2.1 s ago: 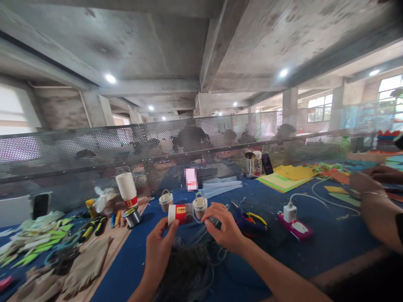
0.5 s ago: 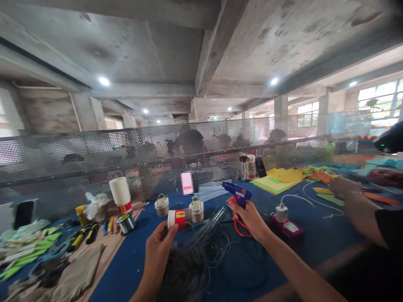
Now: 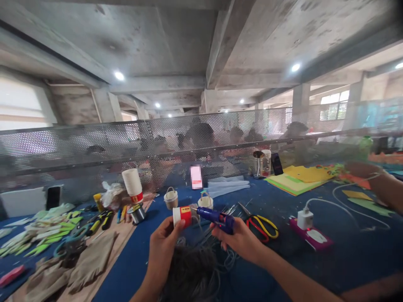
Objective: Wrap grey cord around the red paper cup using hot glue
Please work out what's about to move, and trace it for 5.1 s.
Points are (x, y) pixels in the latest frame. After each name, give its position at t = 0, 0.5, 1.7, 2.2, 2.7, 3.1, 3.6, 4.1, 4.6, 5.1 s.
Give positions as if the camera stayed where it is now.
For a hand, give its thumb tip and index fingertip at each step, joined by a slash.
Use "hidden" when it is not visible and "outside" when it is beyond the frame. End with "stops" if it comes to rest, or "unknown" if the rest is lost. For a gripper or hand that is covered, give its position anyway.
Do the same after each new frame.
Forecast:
right hand: (213, 232)/(211, 228) (213, 237)/(217, 236) (212, 239)/(214, 235) (213, 238)/(215, 234) stops

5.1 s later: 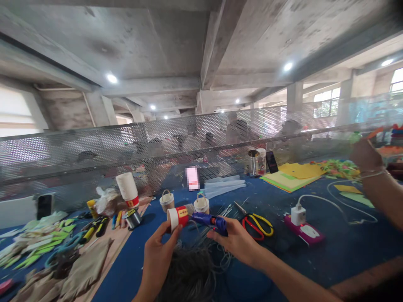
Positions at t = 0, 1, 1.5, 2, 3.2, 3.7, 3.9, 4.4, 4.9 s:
left hand: (181, 225)/(181, 221) (183, 227)/(182, 225) (183, 229)/(182, 229) (182, 231)/(182, 230) (182, 232)/(184, 235) (181, 230)/(181, 228) (182, 228)/(180, 228) (181, 226)/(178, 225) (180, 223)/(180, 218)

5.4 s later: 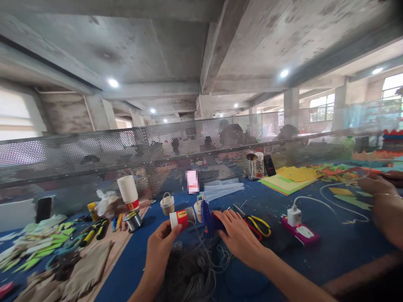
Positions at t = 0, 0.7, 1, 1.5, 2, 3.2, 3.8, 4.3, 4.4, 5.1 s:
red paper cup: (181, 219) (182, 223) (183, 222) (183, 224) (188, 229) (192, 233) (193, 235) stops
blue hot glue gun: (210, 219) (248, 223) stops
grey cord: (198, 237) (200, 239) (199, 237) (199, 230) (199, 226) (203, 230) stops
left hand: (181, 224)/(181, 220) (180, 224)/(181, 219) (179, 225)/(181, 219) (181, 226)/(183, 223) (188, 229)/(189, 229) (191, 236)/(190, 235) (191, 237)/(190, 238) (191, 238)/(190, 240) stops
right hand: (222, 229)/(213, 213) (256, 229)/(252, 219) (256, 231)/(254, 222) (199, 245)/(198, 235) (199, 216)/(198, 218) (203, 214)/(203, 215) (203, 216)/(203, 217) (202, 217)/(204, 219) (202, 218)/(204, 219) (202, 220)/(203, 222)

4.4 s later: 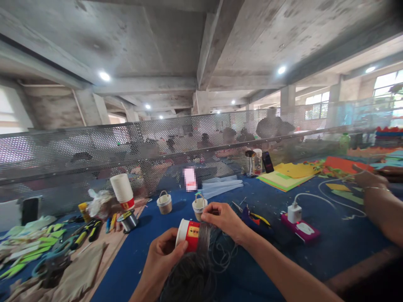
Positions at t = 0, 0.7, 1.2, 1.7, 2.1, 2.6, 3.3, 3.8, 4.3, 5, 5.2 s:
red paper cup: (193, 236) (192, 238) (192, 235) (189, 223) (194, 221) (195, 226) (190, 221) (195, 226) (192, 230) (193, 218) (194, 219)
grey cord: (205, 231) (205, 232) (204, 231) (204, 220) (208, 221) (207, 226) (210, 219) (208, 226) (205, 230) (203, 214) (204, 215)
left hand: (189, 241)/(188, 242) (189, 242)/(189, 243) (187, 239)/(187, 240) (186, 232)/(185, 227) (192, 236)/(192, 227) (182, 228)/(186, 224) (179, 226)/(181, 224) (185, 232)/(188, 227) (186, 231)/(191, 226) (188, 216)/(191, 213) (187, 216)/(191, 214)
right hand: (201, 217)/(203, 219) (201, 220)/(202, 222) (200, 221)/(201, 226) (213, 214)/(208, 217) (212, 220)/(211, 225) (210, 228)/(211, 229) (218, 216)/(214, 216) (212, 227)/(212, 228) (210, 232)/(209, 233) (209, 204)/(200, 206) (210, 206)/(202, 208)

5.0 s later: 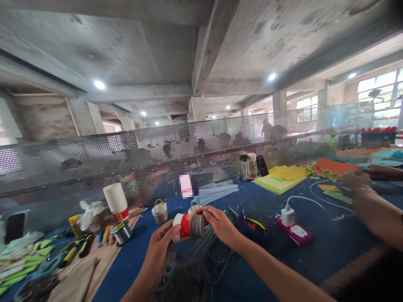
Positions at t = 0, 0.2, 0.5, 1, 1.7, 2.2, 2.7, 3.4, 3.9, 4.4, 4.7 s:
red paper cup: (188, 226) (189, 227) (189, 234) (190, 239) (193, 243) (195, 244) (195, 247) (194, 244) (193, 243) (195, 245) (195, 247)
grey cord: (198, 222) (200, 223) (201, 230) (205, 229) (207, 225) (209, 226) stops
left hand: (182, 225)/(186, 222) (182, 225)/(186, 223) (183, 231)/(186, 228) (185, 234)/(189, 237) (190, 237)/(191, 243) (193, 239)/(194, 244) (191, 242)/(190, 248) (189, 240)/(190, 243) (190, 238)/(191, 241) (191, 239)/(190, 246) (192, 241)/(192, 248)
right hand: (204, 211)/(196, 214) (205, 214)/(198, 216) (202, 234)/(194, 234) (210, 210)/(209, 215) (215, 202)/(214, 207) (215, 203)/(214, 207) (211, 210)/(211, 214) (212, 211)/(212, 215) (216, 204)/(216, 208) (215, 205)/(214, 209) (213, 209)/(212, 213)

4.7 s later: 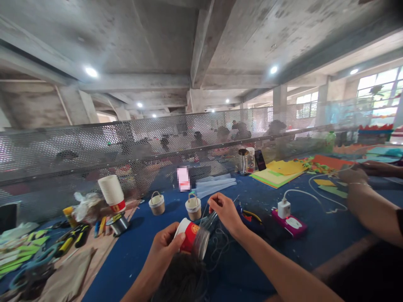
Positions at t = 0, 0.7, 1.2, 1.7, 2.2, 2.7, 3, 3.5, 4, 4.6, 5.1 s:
red paper cup: (191, 237) (189, 234) (183, 225) (175, 217) stops
blue hot glue gun: (246, 218) (246, 218) (244, 220) (243, 221) (241, 222) (233, 193) (212, 195) (210, 216) (209, 216) (208, 217) hidden
grey cord: (205, 220) (202, 223) (198, 219) (202, 222) (193, 232) (192, 231) (191, 229) (193, 233) stops
left hand: (188, 232)/(188, 239) (185, 230)/(185, 235) (180, 223)/(183, 223) (172, 219)/(175, 222) (173, 221)/(176, 219) (173, 222)/(177, 216) (172, 221)/(176, 218) stops
right hand: (210, 201)/(209, 205) (207, 213)/(205, 216) (211, 203)/(207, 206) (222, 217)/(218, 213) (247, 225)/(245, 218) (237, 196)/(233, 199) (210, 203)/(212, 209) (207, 225)/(208, 225) stops

